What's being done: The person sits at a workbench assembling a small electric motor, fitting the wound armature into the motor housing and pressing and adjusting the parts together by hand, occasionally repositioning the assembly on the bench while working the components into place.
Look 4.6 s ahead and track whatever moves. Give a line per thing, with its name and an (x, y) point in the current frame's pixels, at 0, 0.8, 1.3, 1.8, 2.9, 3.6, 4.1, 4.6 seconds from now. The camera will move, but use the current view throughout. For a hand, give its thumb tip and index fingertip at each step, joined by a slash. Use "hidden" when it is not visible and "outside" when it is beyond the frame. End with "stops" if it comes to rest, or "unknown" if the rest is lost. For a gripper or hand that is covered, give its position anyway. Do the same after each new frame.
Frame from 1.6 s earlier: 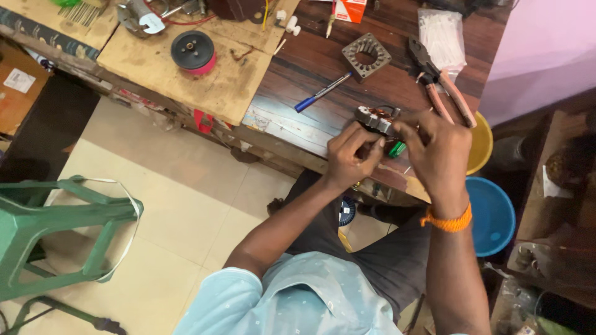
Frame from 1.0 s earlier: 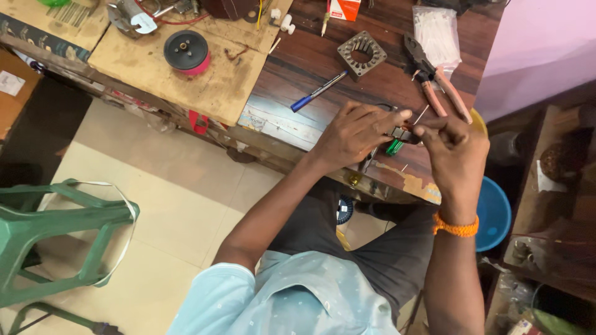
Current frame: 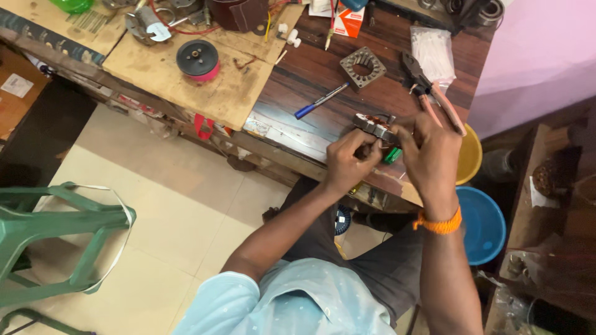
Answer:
left hand: (379, 142)/(372, 143) (382, 146)/(378, 141) (387, 151)/(396, 116) (382, 148)/(398, 129) (371, 159)/(377, 150) (386, 154)/(380, 133) (381, 147)/(390, 124) (378, 150)/(374, 146)
right hand: (396, 129)/(402, 127) (409, 115)/(412, 115) (400, 160)/(404, 158) (419, 131)/(421, 133) (381, 174)/(382, 167) (403, 124)/(407, 124) (386, 156)/(392, 155) (392, 172)/(399, 170)

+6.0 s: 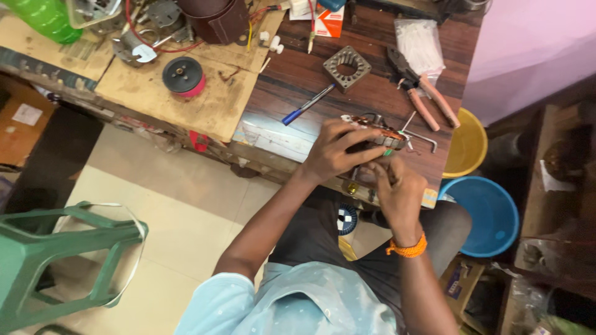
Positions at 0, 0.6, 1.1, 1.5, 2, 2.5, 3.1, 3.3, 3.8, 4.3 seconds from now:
round copper-wound motor armature with shaft: (376, 132) (375, 128) (383, 136) (381, 135) (374, 129) (384, 136) (380, 135) (383, 136) (359, 133) (347, 120)
left hand: (368, 157)/(378, 147) (372, 142)/(366, 143) (386, 149)/(389, 117) (381, 157)/(387, 143) (370, 144)/(363, 145) (386, 149)/(387, 124) (377, 147)/(391, 130) (378, 147)/(391, 129) (339, 141)/(362, 132) (331, 124)/(342, 105)
right hand: (374, 165)/(377, 162) (389, 115)/(390, 111) (413, 135)/(415, 135) (383, 158)/(386, 152) (390, 149)/(393, 144) (407, 120)/(412, 117) (396, 149)/(401, 150) (386, 156)/(394, 158) (332, 191)/(330, 190) (386, 240)/(391, 234)

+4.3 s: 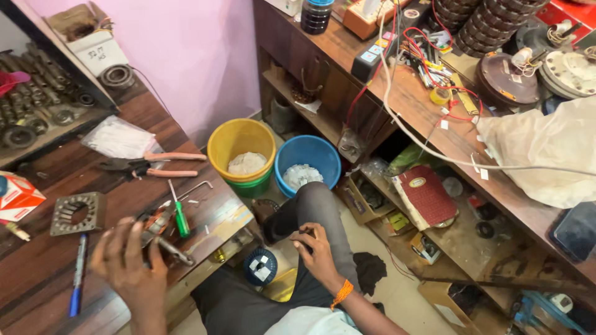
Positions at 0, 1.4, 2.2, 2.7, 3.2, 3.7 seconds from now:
right hand: (293, 241)/(290, 234) (305, 240)/(305, 218) (303, 235)/(306, 212) (313, 229)/(315, 207) stops

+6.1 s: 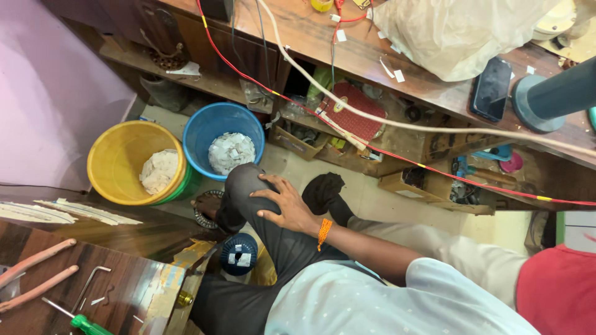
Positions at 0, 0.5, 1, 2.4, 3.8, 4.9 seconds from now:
round copper-wound motor armature with shaft: outside outside outside outside (99, 323) (109, 303)
right hand: (259, 215)/(253, 195) (258, 215)/(252, 195) (262, 212)/(256, 192) (164, 287)/(159, 276) (92, 261)/(85, 257) (174, 276)/(166, 274)

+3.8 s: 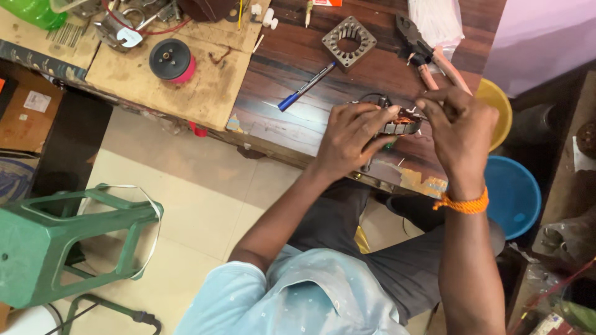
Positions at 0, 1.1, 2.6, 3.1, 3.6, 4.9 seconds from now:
round copper-wound motor armature with shaft: (391, 120) (381, 116) (321, 101) (310, 96) (309, 97) (320, 93)
left hand: (390, 138)/(389, 108) (378, 139)/(375, 136) (307, 111)/(312, 94) (296, 105)/(303, 89) (314, 117)/(322, 97) (319, 81)/(323, 84)
right hand: (422, 102)/(426, 96) (394, 163)/(397, 157) (346, 117)/(355, 106) (313, 137)/(312, 126) (329, 100)/(326, 102) (351, 137)/(351, 134)

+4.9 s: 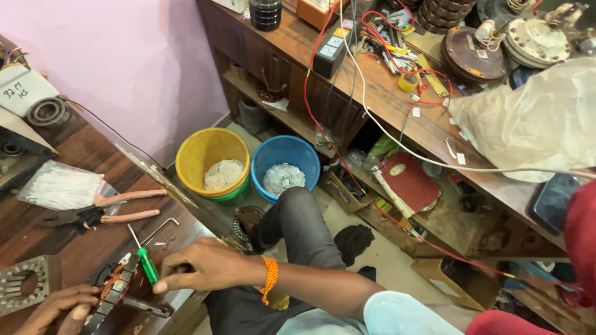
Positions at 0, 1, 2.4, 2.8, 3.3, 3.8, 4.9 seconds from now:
round copper-wound motor armature with shaft: (112, 290) (123, 294) (156, 245) (151, 250) (155, 248) (150, 249) (156, 243)
left hand: (96, 290)/(104, 284) (136, 314)/(114, 294) (172, 261)/(153, 241) (168, 262)/(146, 244) (177, 274)/(172, 261) (176, 256)/(168, 263) (175, 243)/(152, 236)
right hand: (161, 289)/(165, 281) (161, 264)/(164, 251) (212, 234)/(203, 226) (210, 242)/(198, 240) (210, 259)/(197, 256) (194, 248)/(183, 246) (185, 229)/(186, 225)

